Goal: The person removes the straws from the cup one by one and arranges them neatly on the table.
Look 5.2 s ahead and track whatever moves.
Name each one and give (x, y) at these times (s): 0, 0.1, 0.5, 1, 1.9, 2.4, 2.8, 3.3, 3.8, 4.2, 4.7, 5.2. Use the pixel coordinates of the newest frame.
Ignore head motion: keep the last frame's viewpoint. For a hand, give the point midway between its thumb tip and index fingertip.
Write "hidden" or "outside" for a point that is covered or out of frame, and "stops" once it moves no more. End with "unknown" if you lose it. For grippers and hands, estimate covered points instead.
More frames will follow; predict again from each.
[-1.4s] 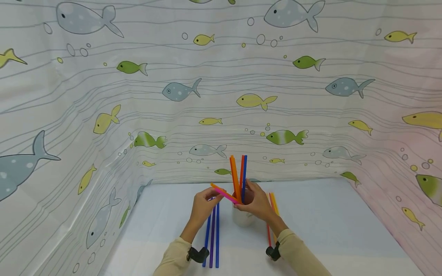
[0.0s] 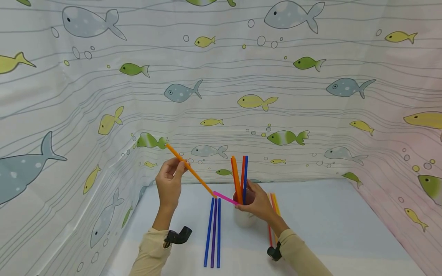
orange straw: (191, 170) (190, 173) (193, 186) (191, 198) (199, 217) (201, 225) (202, 227) (203, 229) (206, 232) stops
left hand: (179, 162) (178, 163) (184, 173) (186, 180) (196, 196) (199, 204) (201, 206) (203, 209) (202, 210) (200, 210) (202, 204) (209, 198)

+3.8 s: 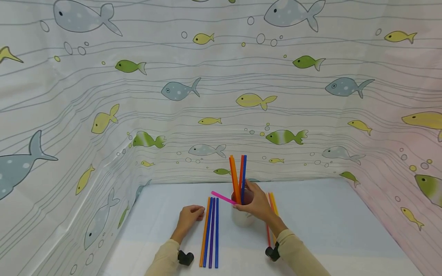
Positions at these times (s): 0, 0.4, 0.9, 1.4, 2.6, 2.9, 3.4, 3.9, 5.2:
pink straw: (225, 199) (225, 199) (225, 199) (225, 199) (225, 199) (225, 199) (224, 199) (223, 192) (201, 193)
left hand: (199, 210) (197, 210) (200, 203) (207, 199) (221, 199) (221, 199) (222, 200) (215, 190) (196, 180)

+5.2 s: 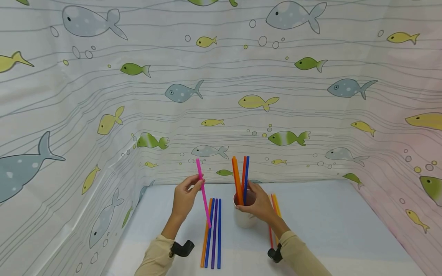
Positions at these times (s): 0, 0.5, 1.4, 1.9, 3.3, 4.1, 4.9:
pink straw: (204, 193) (201, 206) (197, 223) (198, 228) (205, 233) stops
left hand: (199, 180) (198, 188) (195, 202) (197, 208) (198, 211) (200, 204) (219, 189)

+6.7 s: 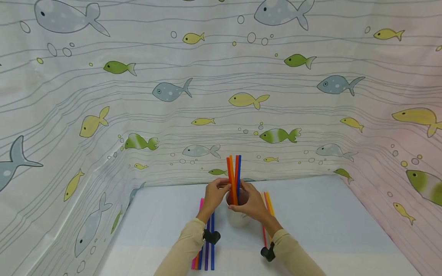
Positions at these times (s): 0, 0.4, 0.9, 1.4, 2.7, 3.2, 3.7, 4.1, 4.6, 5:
red straw: (231, 182) (231, 182) (227, 179) (219, 173) (192, 191) (191, 207) (192, 220) (192, 226) (192, 228) (196, 228)
left hand: (227, 183) (227, 183) (223, 178) (212, 168) (186, 182) (187, 196) (188, 207) (190, 212) stops

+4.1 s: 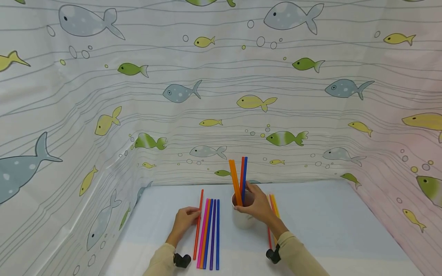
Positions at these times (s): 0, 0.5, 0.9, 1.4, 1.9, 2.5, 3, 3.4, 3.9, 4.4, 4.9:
red straw: (198, 225) (198, 227) (204, 233) stops
orange straw: (235, 182) (235, 182) (235, 182) (235, 182) (235, 182) (235, 182) (236, 183) (237, 182) (236, 182) (234, 179) (228, 176)
left hand: (195, 212) (196, 214) (195, 215) (197, 211) (211, 194) (224, 183) (231, 183) (233, 183) (232, 182) (229, 177) (223, 171)

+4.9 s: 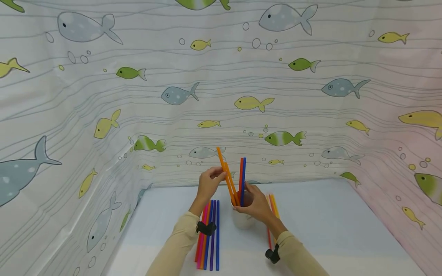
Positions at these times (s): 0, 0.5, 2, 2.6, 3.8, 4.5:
orange straw: (227, 176) (217, 169) (193, 217) (195, 227) (198, 230) (198, 230)
left hand: (222, 172) (211, 162) (191, 203) (193, 213) (193, 214) (202, 202)

